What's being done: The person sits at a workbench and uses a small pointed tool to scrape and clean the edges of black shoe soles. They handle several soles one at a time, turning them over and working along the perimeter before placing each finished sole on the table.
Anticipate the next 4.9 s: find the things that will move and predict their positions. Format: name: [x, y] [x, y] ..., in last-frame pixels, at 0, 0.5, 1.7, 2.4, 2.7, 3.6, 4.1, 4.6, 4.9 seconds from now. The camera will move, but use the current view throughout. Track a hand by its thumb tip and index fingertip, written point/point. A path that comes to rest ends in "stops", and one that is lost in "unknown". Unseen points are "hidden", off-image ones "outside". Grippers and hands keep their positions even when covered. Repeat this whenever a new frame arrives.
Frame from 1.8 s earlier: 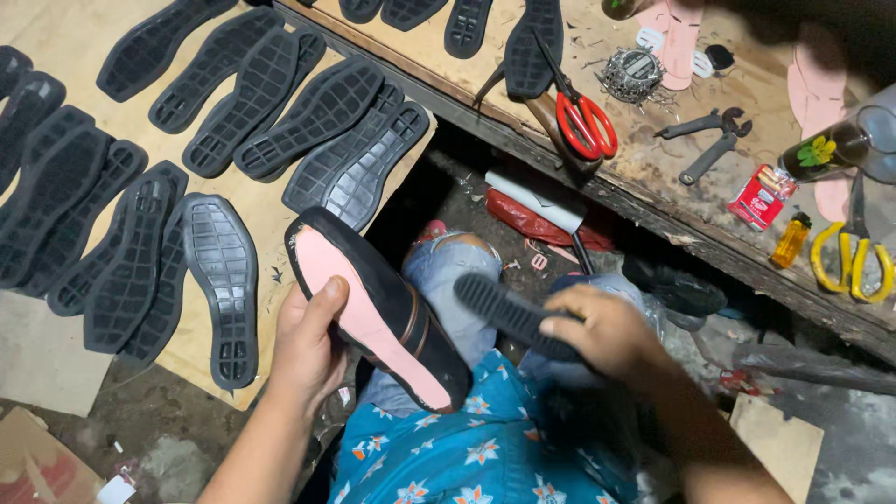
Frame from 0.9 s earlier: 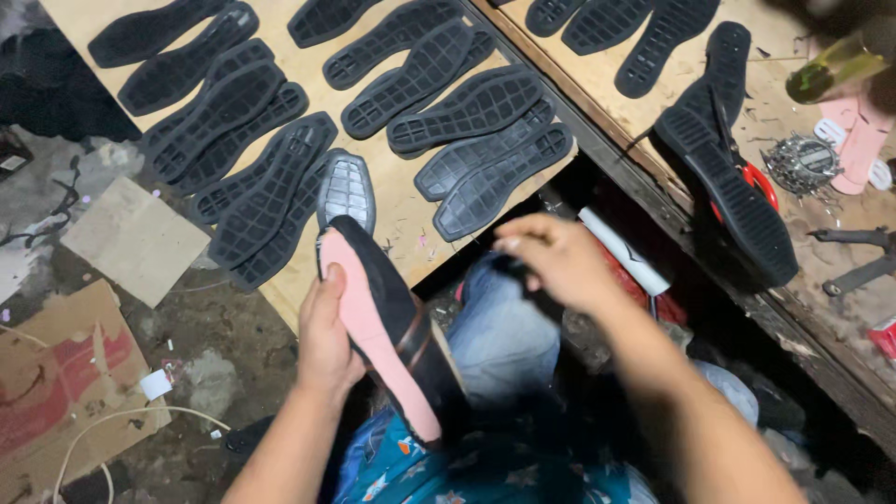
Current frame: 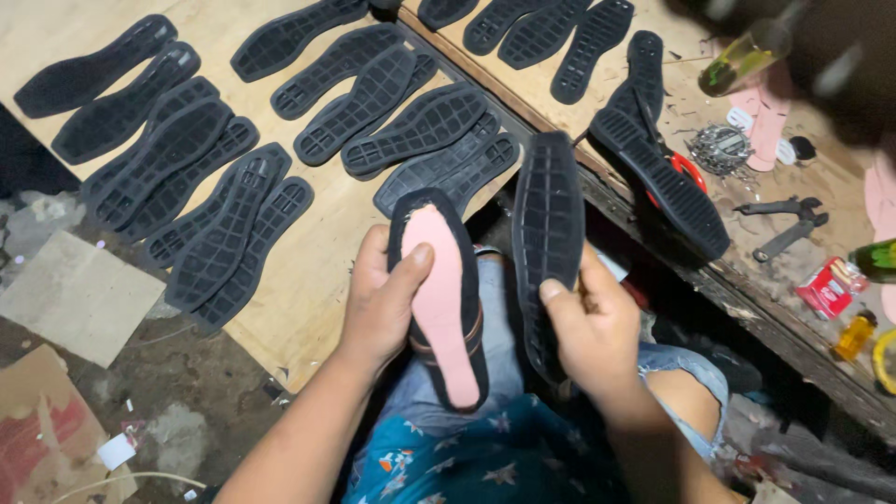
black shoe with pink underside: [441, 297] [472, 274] [455, 293] [476, 293] [481, 257] [502, 272] [543, 271] stops
black ribbed rubber sole: [547, 255] [513, 302] [476, 263] [492, 266] [520, 262] [535, 264] [522, 261] stops
left hand: [426, 254]/[423, 245] [469, 255]/[496, 226] [451, 211]/[446, 193] [490, 235]/[470, 207] [537, 285]/[503, 220] [552, 304]/[521, 241] [529, 289]/[527, 257] [527, 299]/[526, 258] [524, 310]/[525, 260]
right hand: [538, 292]/[540, 239] [485, 355]/[555, 271] [503, 360]/[540, 293] [514, 352]/[547, 310] [520, 355]/[554, 320] [547, 351]/[551, 330] [521, 368]/[552, 321] [517, 368]/[547, 328] [516, 368]/[541, 328]

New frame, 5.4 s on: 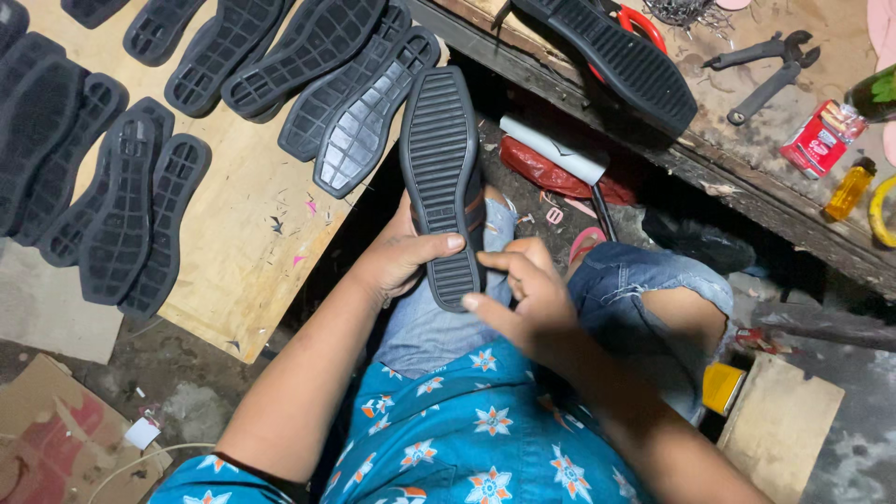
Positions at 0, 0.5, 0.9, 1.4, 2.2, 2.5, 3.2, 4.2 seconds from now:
black shoe with pink underside: [475, 200] [476, 202] [481, 199] [476, 200] [421, 177] stops
black ribbed rubber sole: [442, 189] [447, 189] [451, 190] [445, 188] [456, 173] [458, 174] stops
thin yellow pointed tool: hidden [539, 265] [510, 248] [508, 257] [535, 257] [528, 271] [520, 289] [490, 282]
left hand: [458, 245]/[453, 172] [463, 244]/[453, 172] [464, 246]/[454, 171] [459, 242]/[452, 170] [470, 198]/[453, 170] [473, 197]/[453, 167] [483, 199]/[452, 165] [490, 213]/[443, 169]
right hand: [484, 294]/[490, 259] [520, 261]/[507, 229] [507, 254]/[495, 233] [502, 261]/[495, 247] [525, 258]/[515, 254] [521, 272]/[513, 267] [515, 291]/[509, 283] [488, 295]/[484, 276]

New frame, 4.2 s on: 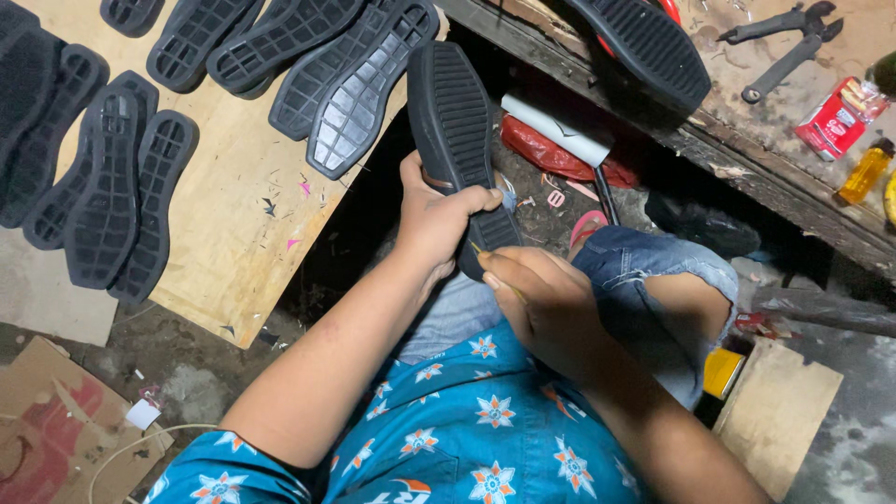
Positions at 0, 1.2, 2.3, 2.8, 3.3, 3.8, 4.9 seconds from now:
black shoe with pink underside: [427, 161] [458, 175] [453, 176] [440, 188] [439, 179] [453, 159] [514, 211]
black ribbed rubber sole: [466, 154] [496, 164] [496, 176] [488, 210] [473, 231] [469, 243] [514, 251]
thin yellow pointed tool: [493, 269] [506, 246] [538, 185] [526, 237] [514, 287] [513, 292] [556, 248]
left hand: [493, 196]/[444, 148] [507, 220]/[458, 146] [502, 246]/[463, 153] [487, 262]/[451, 153] [491, 236]/[469, 164] [480, 212]/[473, 167] [531, 274]/[525, 209]
right hand: [490, 282]/[487, 262] [498, 251]/[493, 233] [539, 227]/[538, 196] [496, 270]/[538, 180] [477, 296]/[521, 214] [474, 299]/[513, 226] [587, 279]/[580, 255]

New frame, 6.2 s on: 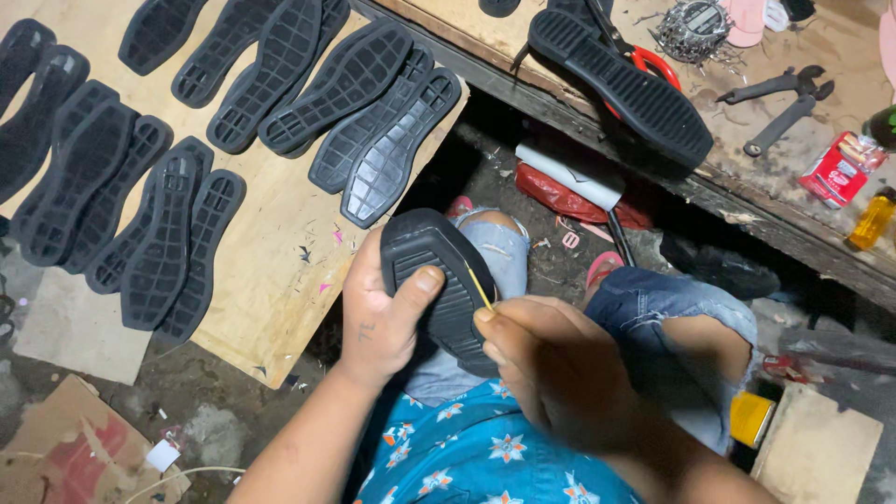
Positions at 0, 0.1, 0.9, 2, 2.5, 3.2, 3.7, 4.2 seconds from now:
black shoe with pink underside: [469, 259] [460, 258] [453, 271] [489, 205] [554, 213] [558, 223] [560, 222] [581, 231]
black ribbed rubber sole: [445, 297] [435, 295] [404, 279] [515, 258] [572, 231] [579, 246] [580, 244] [597, 256]
thin yellow pointed tool: [484, 295] [478, 299] [465, 317] [559, 274] [596, 292] [615, 278] [624, 270] hidden
left hand: [434, 273]/[429, 233] [418, 266]/[413, 230] [370, 243]/[378, 223] [533, 225]/[514, 186] [598, 240]/[578, 202] [592, 259]/[576, 209] [595, 262]/[579, 212] [618, 281]/[601, 225]
right hand: [490, 353]/[486, 321] [483, 360]/[477, 322] [466, 357]/[458, 325] [588, 309]/[586, 290] [586, 292]/[589, 275] [613, 282]/[612, 265] [624, 270]/[625, 256] [692, 272]/[690, 248]

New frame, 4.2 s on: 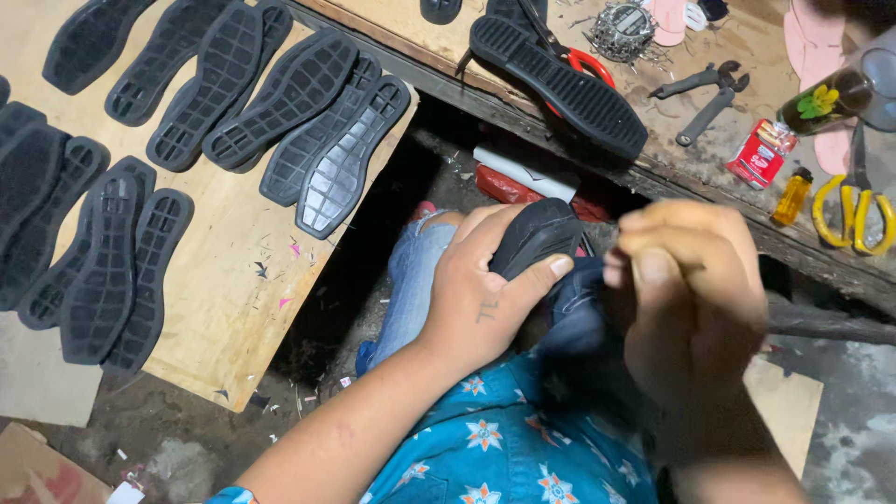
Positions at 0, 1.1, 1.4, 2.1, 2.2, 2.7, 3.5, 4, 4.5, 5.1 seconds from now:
black shoe with pink underside: [529, 224] [570, 284] [566, 287] [552, 289] [553, 290] [574, 296] [574, 298] [574, 296] [583, 294] [588, 294]
black ribbed rubber sole: [546, 246] [572, 316] [573, 313] [568, 315] [569, 316] [580, 320] [575, 317] [576, 312] [587, 322] [589, 319]
thin yellow pointed tool: hidden hidden [692, 307] [689, 312] [689, 313] [658, 320] [601, 333] [598, 331] [670, 313] [659, 315]
left hand: [567, 269]/[548, 217] [536, 339]/[540, 281] [540, 347]/[541, 275] [524, 355]/[531, 313] [536, 352]/[531, 317] [584, 338]/[573, 285] [586, 338]/[553, 276] [584, 336]/[553, 278] [592, 336]/[571, 287] [593, 337]/[573, 287]
right hand: [628, 254]/[625, 231] [649, 306]/[643, 290] [651, 300]/[640, 284] [648, 303]/[637, 286] [649, 306]/[641, 285] [644, 322]/[647, 294] [605, 335]/[592, 328] [591, 330]/[589, 321] [703, 333]/[681, 323] [684, 332]/[675, 322]

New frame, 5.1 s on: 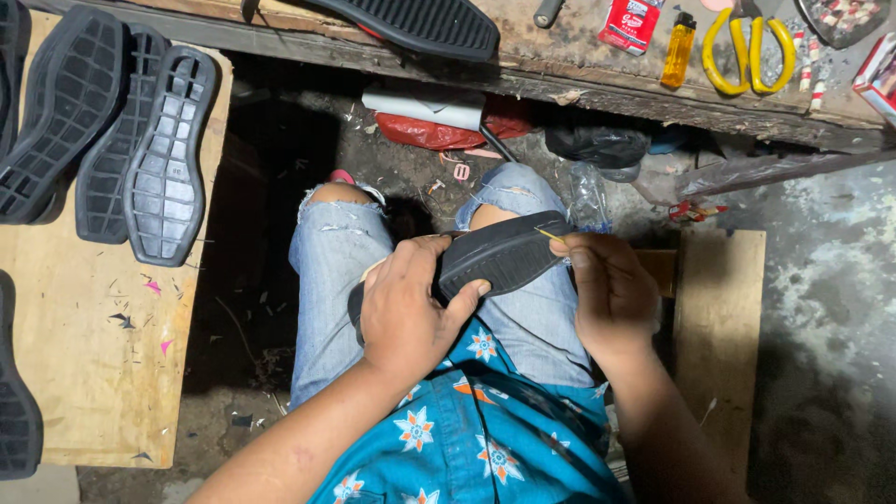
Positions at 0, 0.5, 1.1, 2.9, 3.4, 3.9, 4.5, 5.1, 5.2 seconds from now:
black shoe with pink underside: [466, 245] [464, 244] [463, 249] [359, 206] [362, 202] [359, 198] [362, 223] [274, 247] [264, 250]
black ribbed rubber sole: [487, 266] [486, 267] [492, 269] [514, 300] [514, 300] [514, 300] [522, 306] [431, 346] [367, 320]
thin yellow pointed tool: [554, 239] [534, 256] [579, 247] hidden hidden hidden hidden hidden hidden
left hand: [484, 290]/[447, 243] [487, 288]/[450, 241] [487, 295]/[449, 252] [379, 207]/[361, 191] [381, 200]/[365, 190] [380, 198]/[364, 187] [253, 165]/[291, 124] [256, 215]/[233, 161] [233, 226]/[229, 164]
right hand: [583, 251]/[573, 242] [543, 260]/[533, 253] [570, 255]/[579, 229] unknown

